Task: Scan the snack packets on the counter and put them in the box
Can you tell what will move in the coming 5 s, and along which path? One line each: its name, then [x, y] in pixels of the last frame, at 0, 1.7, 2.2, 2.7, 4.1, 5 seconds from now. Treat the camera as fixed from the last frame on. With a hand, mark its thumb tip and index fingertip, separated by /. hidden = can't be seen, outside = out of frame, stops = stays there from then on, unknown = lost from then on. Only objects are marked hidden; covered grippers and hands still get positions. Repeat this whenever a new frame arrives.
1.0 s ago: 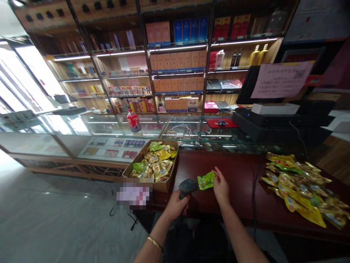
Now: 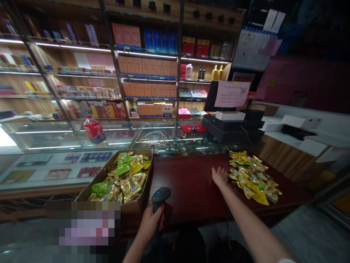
small yellow snack packet: hidden hidden [183, 183] [184, 179] hidden [127, 172]
left hand: [167, 202]/[163, 213] [167, 205]/[163, 213] [167, 206]/[163, 216] [168, 210]/[163, 219] [167, 208]/[165, 214] [166, 205]/[163, 213]

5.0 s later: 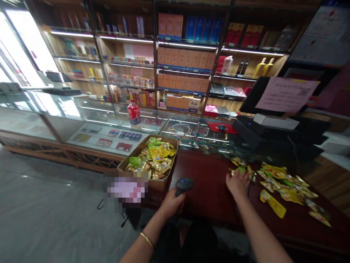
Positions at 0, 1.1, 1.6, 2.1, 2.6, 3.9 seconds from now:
green snack packet: [240, 172] [204, 180] [204, 180] [188, 164] [138, 169] [138, 169]
gold foil snack packet: [233, 175] [233, 175] [233, 175] [233, 175] [233, 175] [187, 194]
right hand: [229, 174]/[237, 170] [203, 184]/[207, 172] [204, 184]/[208, 172] [190, 169]/[194, 157] [198, 156]/[198, 151] [188, 196]/[187, 182]

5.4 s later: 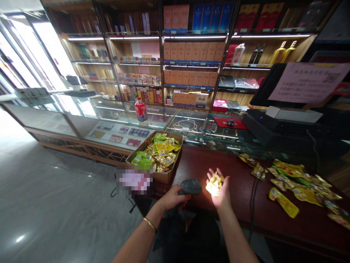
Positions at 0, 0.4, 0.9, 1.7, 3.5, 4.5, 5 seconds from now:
black handheld barcode scanner: [190, 187] [189, 188] [189, 188] [190, 187] [185, 182] [107, 188] [122, 177]
gold foil snack packet: [214, 184] [214, 184] [214, 183] [212, 184] [150, 162] stops
gold and red foil snack packet: [244, 158] [244, 158] [244, 158] [244, 158] [237, 162] [227, 181] [228, 181]
left hand: [191, 199]/[187, 201] [189, 201]/[187, 202] [188, 200]/[189, 201] [189, 199]/[188, 200] [188, 191]/[187, 194] [118, 189]/[121, 186] [127, 182]/[128, 182]
right hand: [228, 176]/[216, 168] [223, 175]/[214, 169] [226, 176]/[215, 171] [222, 174]/[213, 172] [238, 166]/[238, 162] [226, 183]/[227, 182] [226, 183]/[228, 183]

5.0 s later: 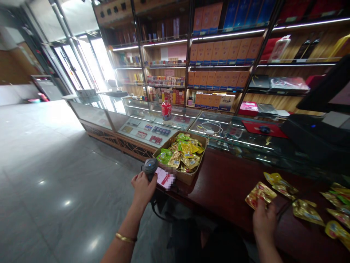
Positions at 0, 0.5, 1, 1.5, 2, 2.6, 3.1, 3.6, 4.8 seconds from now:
black handheld barcode scanner: [150, 169] [195, 194] [218, 207] [218, 208] [221, 208] [209, 189] [205, 187] [205, 185] [207, 188]
gold and red foil snack packet: [260, 196] [255, 194] [260, 199] [247, 199] [252, 200] [240, 198] [201, 139] hidden hidden
gold foil snack packet: [286, 189] [286, 189] [286, 189] [286, 189] [286, 189] [286, 189] [286, 189] [287, 183] [235, 187]
small yellow snack packet: [273, 179] [273, 179] [273, 179] [273, 179] [273, 179] [273, 179] [273, 179] [272, 175] [268, 173]
left hand: [154, 174]/[154, 174] [204, 205]/[204, 205] [229, 225]/[224, 227] [228, 226]/[223, 227] [230, 225]/[225, 228] [217, 201]/[213, 201] [212, 191]/[208, 194] [212, 191]/[209, 197] [210, 199]/[209, 204]
right hand: [259, 197]/[261, 198] [257, 196]/[254, 193] [249, 197]/[249, 192] [250, 197]/[246, 185] [246, 196]/[266, 186] [238, 190]/[237, 183] [203, 140]/[205, 132] [266, 176]/[279, 177] [233, 192]/[241, 177]

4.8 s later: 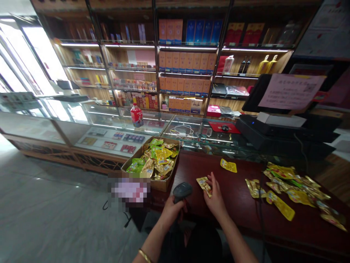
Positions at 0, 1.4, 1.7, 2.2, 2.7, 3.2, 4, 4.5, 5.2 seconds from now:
black handheld barcode scanner: [182, 192] [182, 192] [182, 192] [185, 194] [180, 189] [178, 188] [180, 189] [186, 195] [198, 201]
small yellow snack packet: [229, 166] [211, 187] [204, 186] [204, 185] [202, 179] [167, 147] stops
gold foil snack packet: [255, 188] [255, 188] [255, 188] [255, 188] [255, 188] [255, 188] [216, 179] stops
left hand: [185, 202]/[184, 208] [186, 202]/[185, 206] [188, 200]/[186, 204] [193, 203]/[189, 216] [187, 195]/[183, 200] [184, 193]/[181, 200] [186, 193]/[182, 206] [191, 202]/[187, 207] [204, 213]/[200, 218]
right hand: [205, 189]/[210, 173] [209, 185]/[212, 176] [202, 187]/[204, 181] [205, 187]/[205, 180] [203, 178]/[206, 170] [185, 150]/[188, 145] [216, 183]/[219, 168] [212, 179]/[215, 173] [222, 177]/[218, 171]

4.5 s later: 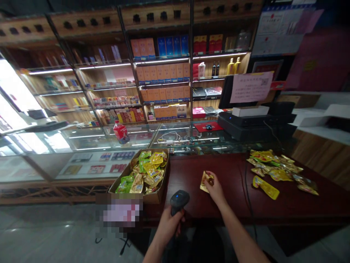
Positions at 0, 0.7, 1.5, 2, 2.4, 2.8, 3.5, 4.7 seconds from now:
black handheld barcode scanner: [179, 202] [191, 204] [180, 195] [181, 194] [182, 194] [178, 196] [179, 195] [176, 199]
gold foil snack packet: [207, 182] [207, 180] [162, 152] hidden hidden hidden hidden hidden
long yellow snack packet: [266, 188] [266, 188] [266, 188] [266, 188] [227, 182] [206, 181] [207, 181] [158, 159]
left hand: [185, 207]/[182, 214] [197, 215]/[194, 221] [187, 198]/[185, 209] [188, 199]/[186, 211] [189, 199]/[186, 210] [184, 203]/[186, 214] [185, 199]/[184, 208] [182, 203]/[182, 207]
right hand: [203, 179]/[206, 172] [211, 175]/[208, 170] [162, 147]/[164, 143] [240, 173]/[249, 170] [230, 183]/[233, 180] [204, 182]/[208, 178] [205, 180]/[208, 177] [248, 165]/[258, 160]

